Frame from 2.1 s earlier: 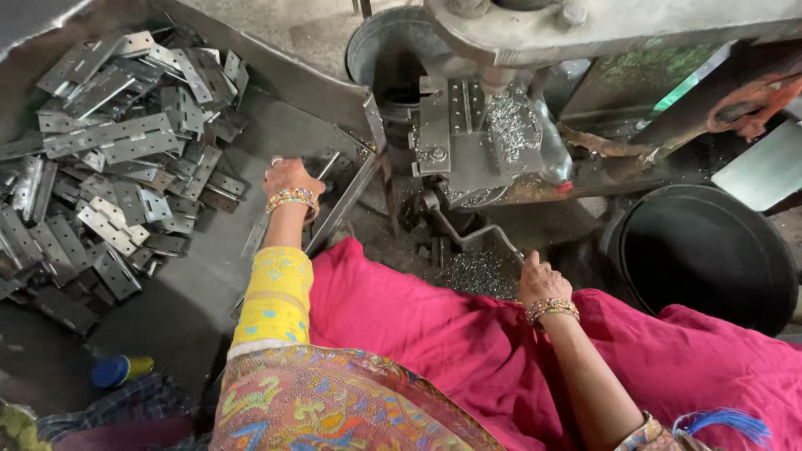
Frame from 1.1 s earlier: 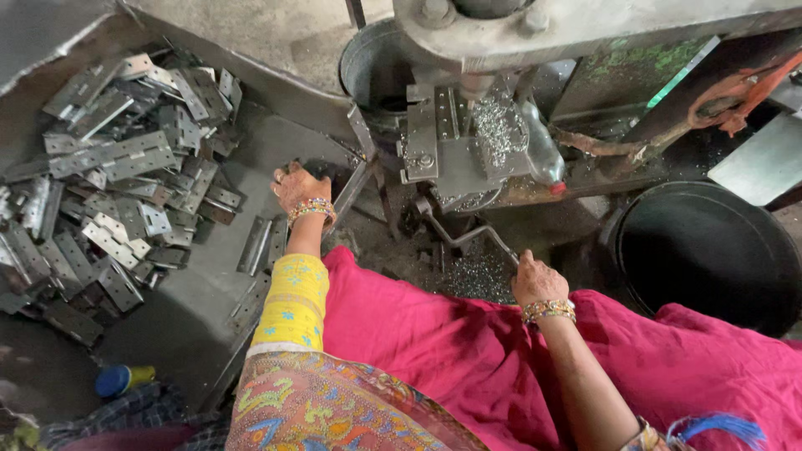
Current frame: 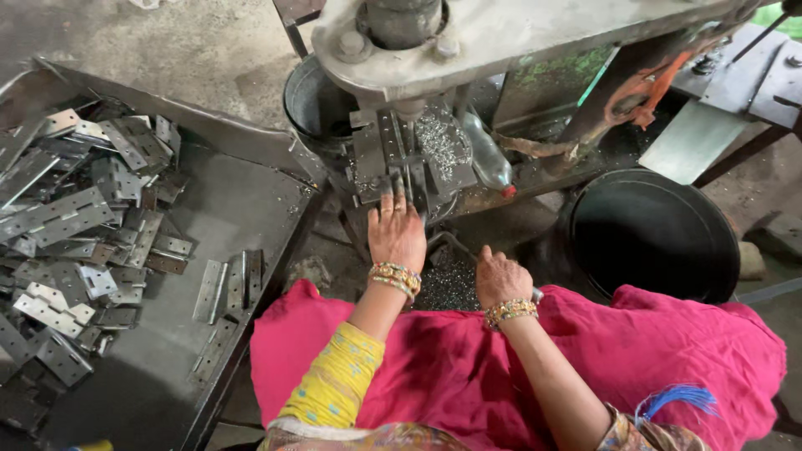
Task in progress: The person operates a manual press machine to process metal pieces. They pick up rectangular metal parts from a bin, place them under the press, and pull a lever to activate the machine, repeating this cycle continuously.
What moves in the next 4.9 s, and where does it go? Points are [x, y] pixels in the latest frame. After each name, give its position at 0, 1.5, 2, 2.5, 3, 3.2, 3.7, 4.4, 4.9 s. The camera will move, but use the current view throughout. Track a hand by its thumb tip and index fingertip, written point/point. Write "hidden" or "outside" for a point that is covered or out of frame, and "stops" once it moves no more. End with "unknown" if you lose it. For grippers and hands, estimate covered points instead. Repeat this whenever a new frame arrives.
steel hinge: [409, 184] [391, 136] [383, 130] [392, 132] [392, 158] [423, 199] [423, 161] [402, 180] [393, 165]
left hand: [420, 209]/[406, 188] [397, 170]/[391, 148] [396, 157]/[391, 144] [399, 161]/[394, 141] [410, 193]/[395, 169] [411, 220]/[411, 209] [417, 174]/[409, 171] [417, 202]/[403, 180] [400, 187]/[394, 175]

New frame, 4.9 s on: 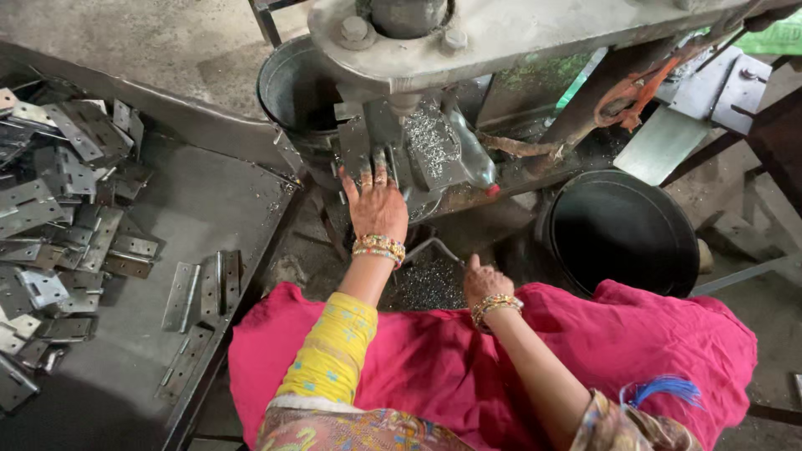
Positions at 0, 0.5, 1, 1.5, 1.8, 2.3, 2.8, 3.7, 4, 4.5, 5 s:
steel hinge: [388, 164] [386, 152] [379, 144] [378, 129] stops
steel hinge: [182, 297] [182, 297] [182, 297] [182, 297] [182, 297] [184, 289] [186, 282] [382, 181] [398, 188] [386, 175] [385, 168]
left hand: [394, 187]/[386, 174] [392, 183]/[386, 172] [390, 189]/[381, 175] [390, 171]/[383, 158] [391, 170]/[386, 160] [249, 272]/[228, 259] [186, 290]/[166, 273] [390, 193]/[386, 183] [410, 207]/[390, 194] [395, 194]/[383, 180] [394, 188]/[383, 173]

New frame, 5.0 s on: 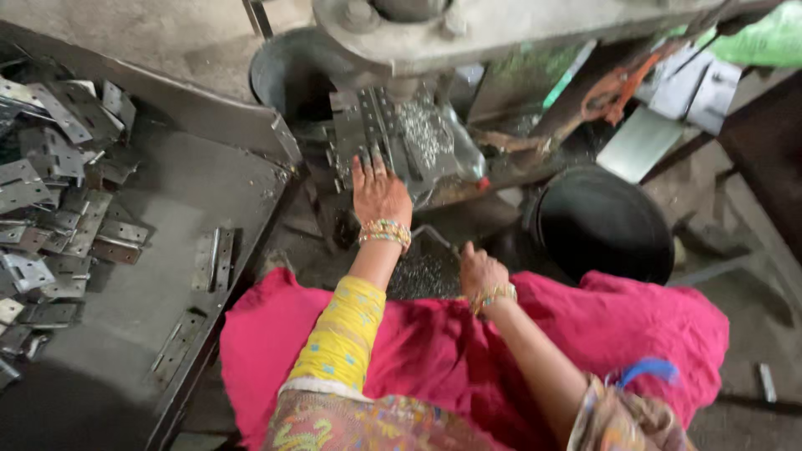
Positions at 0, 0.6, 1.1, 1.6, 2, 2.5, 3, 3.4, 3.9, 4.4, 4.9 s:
steel hinge: [386, 154] [384, 153] [385, 144] [378, 122] [376, 116] [377, 108] [417, 184] [398, 154] [393, 158] [391, 146] [388, 148]
left hand: [393, 176]/[381, 161] [389, 180]/[381, 160] [385, 178]/[380, 164] [381, 162]/[375, 146] [385, 160]/[381, 141] [383, 159]/[378, 144] [397, 212]/[398, 200] [407, 169]/[400, 171] [398, 180]/[383, 166] [396, 175]/[383, 157] [395, 176]/[384, 159]
right hand: [465, 253]/[470, 251] [462, 259]/[468, 250] [465, 264]/[467, 250] [458, 255]/[462, 246] [463, 260]/[465, 251] [459, 268]/[463, 245] [477, 259]/[476, 251] [475, 257]/[474, 249] [470, 246]/[473, 237] [476, 259]/[479, 253] [473, 261]/[475, 253]

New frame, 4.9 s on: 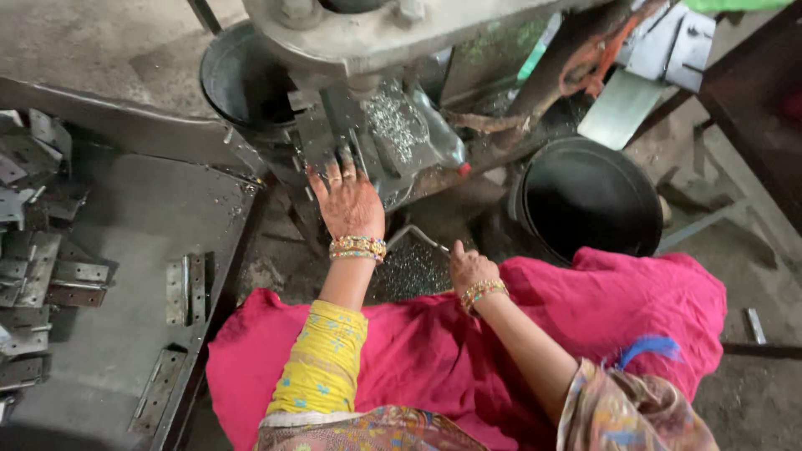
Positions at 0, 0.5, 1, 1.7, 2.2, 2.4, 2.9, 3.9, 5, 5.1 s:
steel hinge: [355, 150] [347, 137] [352, 141] [349, 145] [354, 143] [354, 144] [354, 146] [343, 119] [345, 135] [372, 160]
left hand: [367, 177]/[355, 160] [366, 176]/[358, 164] [365, 173]/[356, 160] [361, 181]/[353, 168] [363, 181]/[356, 166] [363, 183]/[356, 170] [357, 180]/[352, 164] [356, 151]/[349, 133] [364, 165]/[358, 163] [370, 171]/[367, 168]

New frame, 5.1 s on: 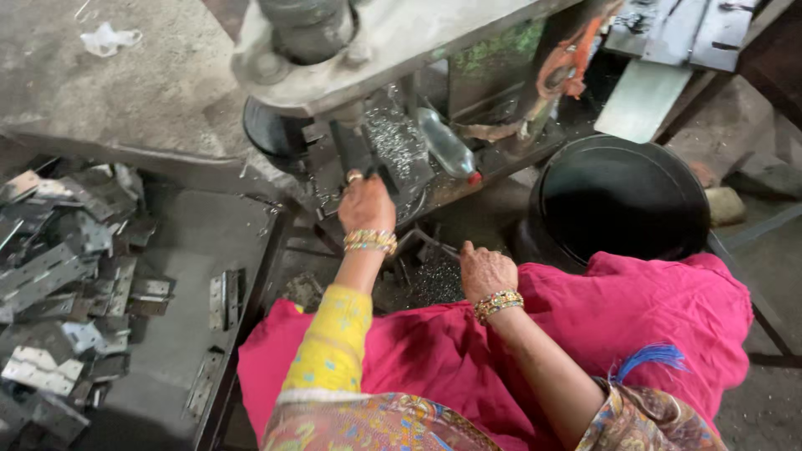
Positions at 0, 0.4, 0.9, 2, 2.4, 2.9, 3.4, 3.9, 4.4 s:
steel hinge: [380, 175] [364, 194] [362, 185] [352, 170] [345, 164] [332, 133] stops
steel hinge: [224, 299] [224, 299] [224, 299] [224, 299] [224, 299] [224, 299] [228, 287] [239, 273] [250, 247]
left hand: [376, 185]/[375, 183] [387, 227]/[362, 207] [374, 201]/[364, 188] [373, 203]/[364, 188] [358, 194]/[356, 179] [366, 191]/[359, 175] [251, 285]/[220, 284] [249, 282]/[225, 279] [263, 264]/[242, 247]

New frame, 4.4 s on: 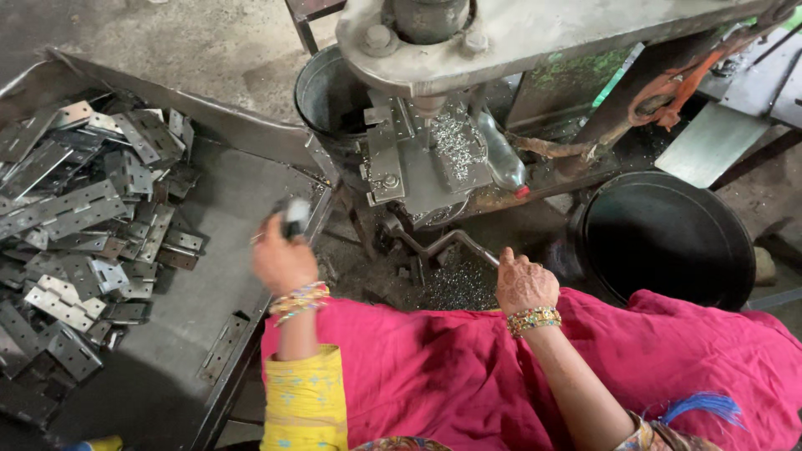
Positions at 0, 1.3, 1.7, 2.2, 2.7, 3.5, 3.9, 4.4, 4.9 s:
steel hinge: [293, 218] [411, 161] stops
left hand: [298, 237]/[281, 216] [418, 187]/[412, 163] [420, 190]/[411, 181] [419, 194]/[411, 180] [419, 193]/[412, 176] [422, 195]/[410, 179] [419, 196]/[410, 185] [421, 196]/[409, 184] [419, 190]/[410, 171]

